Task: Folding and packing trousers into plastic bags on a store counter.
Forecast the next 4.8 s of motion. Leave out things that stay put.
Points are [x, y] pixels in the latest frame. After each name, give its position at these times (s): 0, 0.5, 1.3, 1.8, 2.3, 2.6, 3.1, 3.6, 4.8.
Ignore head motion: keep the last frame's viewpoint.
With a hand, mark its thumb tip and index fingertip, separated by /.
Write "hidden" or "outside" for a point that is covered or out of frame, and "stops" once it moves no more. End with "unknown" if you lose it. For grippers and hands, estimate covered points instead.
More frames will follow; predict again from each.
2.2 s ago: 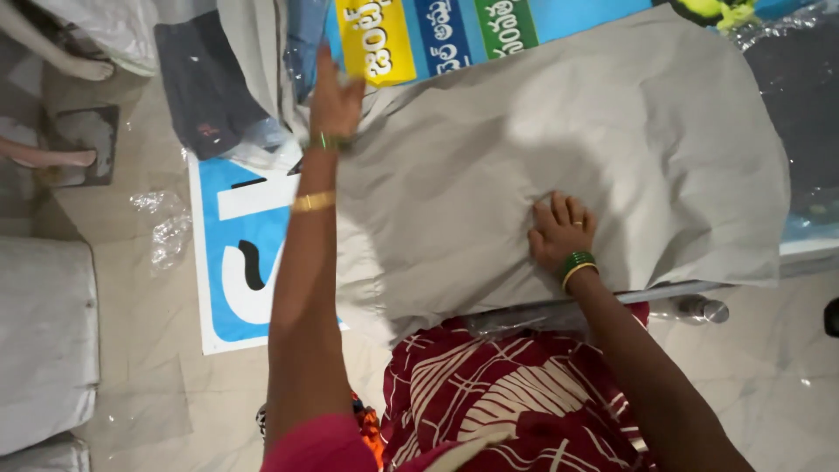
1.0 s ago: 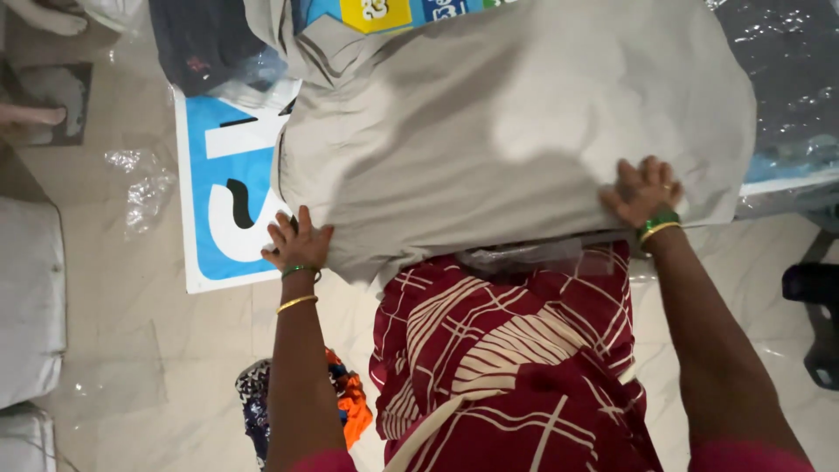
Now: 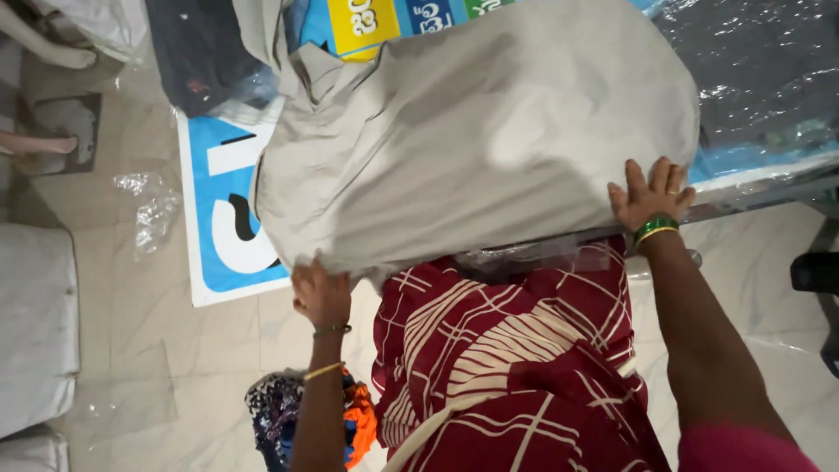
light grey long-sleeved shirt: [478, 142] [482, 132] [478, 140] [481, 146] [479, 128] [473, 117] [488, 122] stops
left hand: [343, 276]/[314, 261] [356, 273]/[344, 271] [347, 301]/[344, 295] [313, 283]/[307, 268] [311, 156]/[304, 163] [333, 183]/[306, 165] [363, 252]/[306, 246] [370, 278]/[368, 275] [337, 189]/[317, 175]
right hand: [608, 186]/[629, 162] [663, 192]/[705, 197] [670, 193]/[673, 186] [733, 202]/[727, 187] [690, 113]/[679, 113] [629, 130]/[641, 113] [622, 148]/[630, 128] [620, 147]/[626, 133] [624, 146]/[632, 121]

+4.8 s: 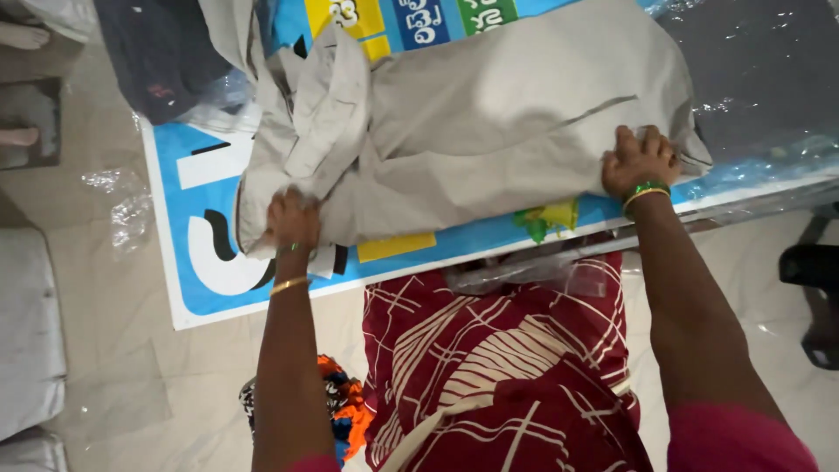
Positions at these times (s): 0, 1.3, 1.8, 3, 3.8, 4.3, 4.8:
light grey long-sleeved shirt: [472, 128] [478, 139] [473, 139] [456, 146] [444, 148] [460, 148] [438, 154]
left hand: [315, 200]/[293, 185] [309, 230]/[291, 205] [309, 229]/[290, 205] [381, 232]/[369, 208] [382, 227]/[369, 204] [388, 224]/[369, 197] [389, 221]/[367, 191]
right hand: [614, 154]/[623, 127] [658, 185]/[671, 124] [662, 162]/[682, 131] [343, 159]/[344, 157] [335, 89]/[343, 94] unknown

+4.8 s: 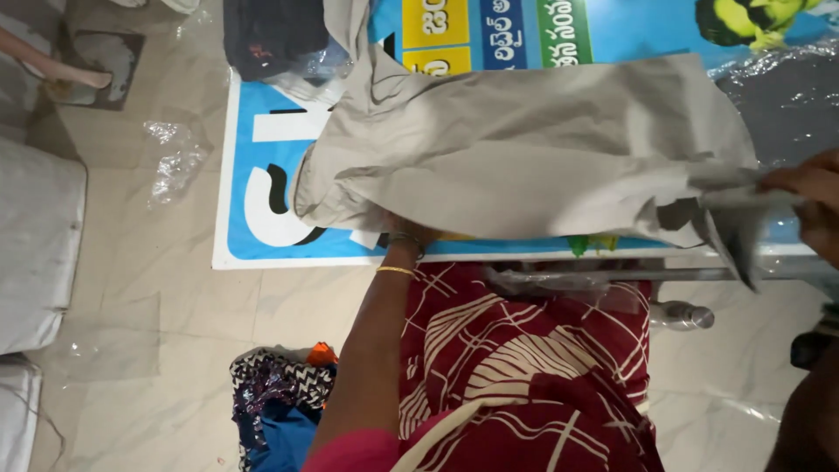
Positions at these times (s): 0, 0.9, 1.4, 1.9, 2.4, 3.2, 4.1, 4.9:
light grey long-sleeved shirt: [518, 157] [527, 144] [538, 150] [535, 148] [531, 153] [525, 173] [506, 167] [519, 184]
left hand: [449, 213]/[433, 181] [435, 208]/[419, 187] [433, 224]/[407, 211] [483, 194]/[469, 163] [409, 191]/[386, 169] [414, 101]/[350, 75] [260, 115]/[262, 96] [386, 181]/[381, 164]
right hand: [804, 214]/[754, 201] [732, 166]/[734, 156] [708, 169]/[723, 154] [525, 190]/[537, 160] [672, 189]/[694, 170] [652, 114]/[651, 85] [713, 187]/[709, 185] [638, 169]/[644, 160]

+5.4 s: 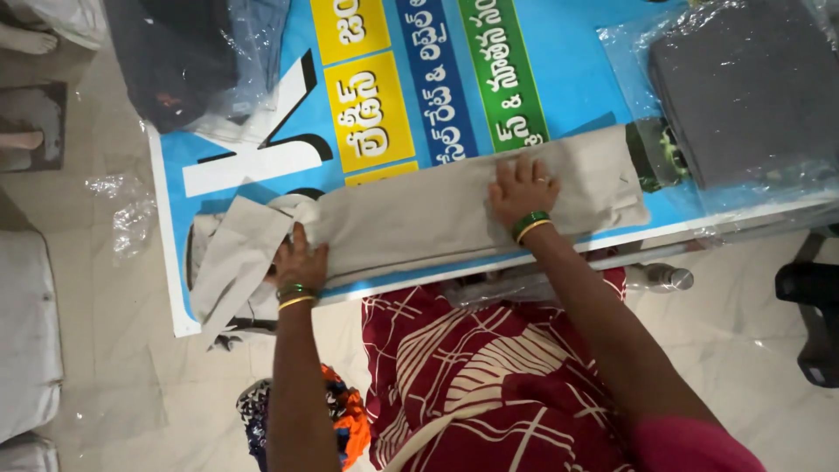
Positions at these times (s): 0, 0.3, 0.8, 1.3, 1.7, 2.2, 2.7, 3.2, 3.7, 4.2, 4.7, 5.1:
light grey long-sleeved shirt: [426, 216] [425, 214] [434, 224] [449, 223] [444, 227] [440, 227] [442, 231] [446, 236] [447, 233] [454, 223] [462, 217] [458, 217]
left hand: [325, 246]/[294, 223] [327, 245]/[297, 222] [342, 244]/[317, 223] [354, 238]/[352, 228] [244, 255]/[224, 253] [301, 216]/[280, 211] [256, 251]/[237, 243] [296, 218]/[288, 217] [348, 230]/[317, 208] [321, 336]/[281, 330] [304, 313]/[302, 312] [287, 367]/[281, 368]
right hand: [495, 185]/[506, 158] [570, 159]/[584, 134] [588, 159]/[611, 135] [520, 168]/[542, 148] [454, 204]/[461, 174] [457, 204]/[465, 173] [458, 207]/[465, 178] [456, 212]/[464, 182] [459, 209]/[467, 178] [462, 202]/[469, 171] stops

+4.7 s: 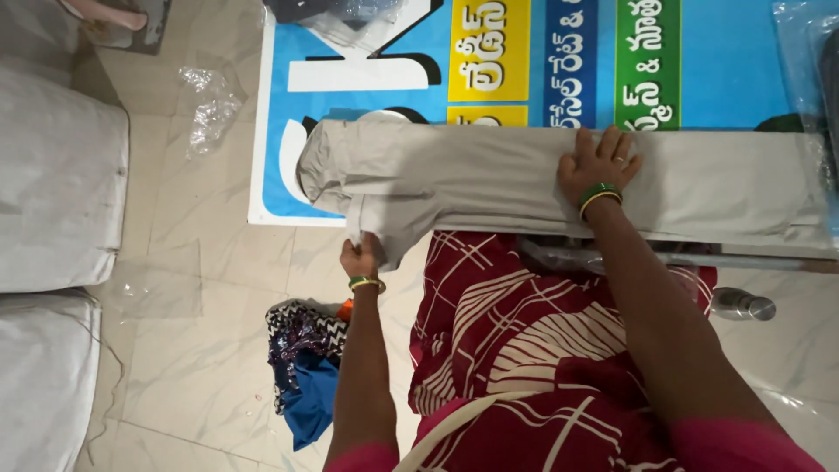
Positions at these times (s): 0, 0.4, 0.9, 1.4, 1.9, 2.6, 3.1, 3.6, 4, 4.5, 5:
light grey long-sleeved shirt: [557, 181] [552, 180] [545, 175] [550, 187] [538, 187] [538, 198] [544, 192] [537, 194] [536, 193] [509, 198] [514, 189]
left hand: [363, 241]/[360, 240] [335, 289]/[328, 288] [348, 310]/[350, 313] [462, 168]/[474, 170] [535, 211]/[518, 188] [511, 178]/[520, 161] [403, 194]/[398, 184] [376, 143]/[374, 142] [378, 139]/[366, 142] [347, 152]/[332, 152] [353, 173]/[339, 153]
right hand: [569, 159]/[584, 128] [572, 157]/[587, 128] [569, 151]/[585, 122] [519, 258]/[540, 190] [582, 209]/[569, 188] [686, 190]/[686, 168] [796, 143]/[795, 140] [811, 168]/[806, 160] [794, 174]/[805, 168] [741, 166]/[747, 167] [767, 149]/[771, 150]

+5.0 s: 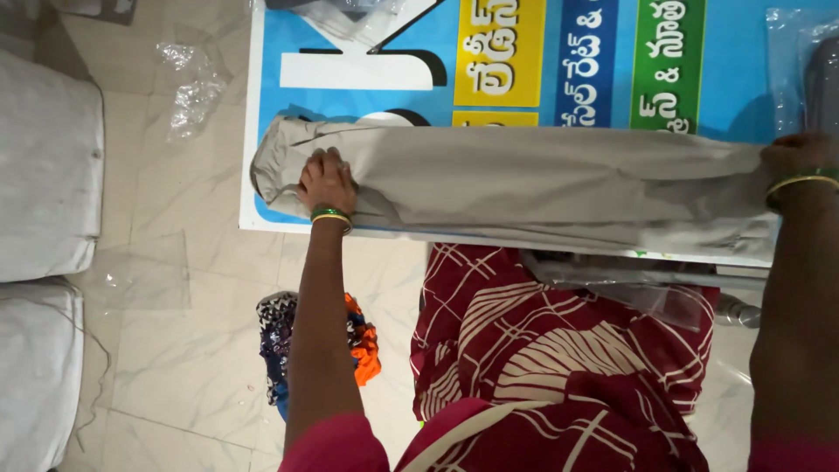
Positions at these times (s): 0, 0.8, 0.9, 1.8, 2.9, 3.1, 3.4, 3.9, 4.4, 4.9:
left hand: [347, 168]/[333, 148] [497, 208]/[479, 163] [465, 195]/[435, 152] [508, 207]/[508, 172] [499, 245]/[503, 220] [499, 252]/[506, 226] [508, 257]/[508, 224] [506, 254]/[507, 224] [493, 256]/[506, 225] [504, 254]/[509, 220]
right hand: [760, 149]/[763, 150] [517, 188]/[525, 159] [554, 180]/[574, 149] [513, 192]/[516, 164] [510, 126]/[514, 97] [480, 144]/[478, 118] [434, 152]/[429, 125] [401, 160]/[390, 138] [463, 163]/[453, 139] [548, 178]/[545, 146]

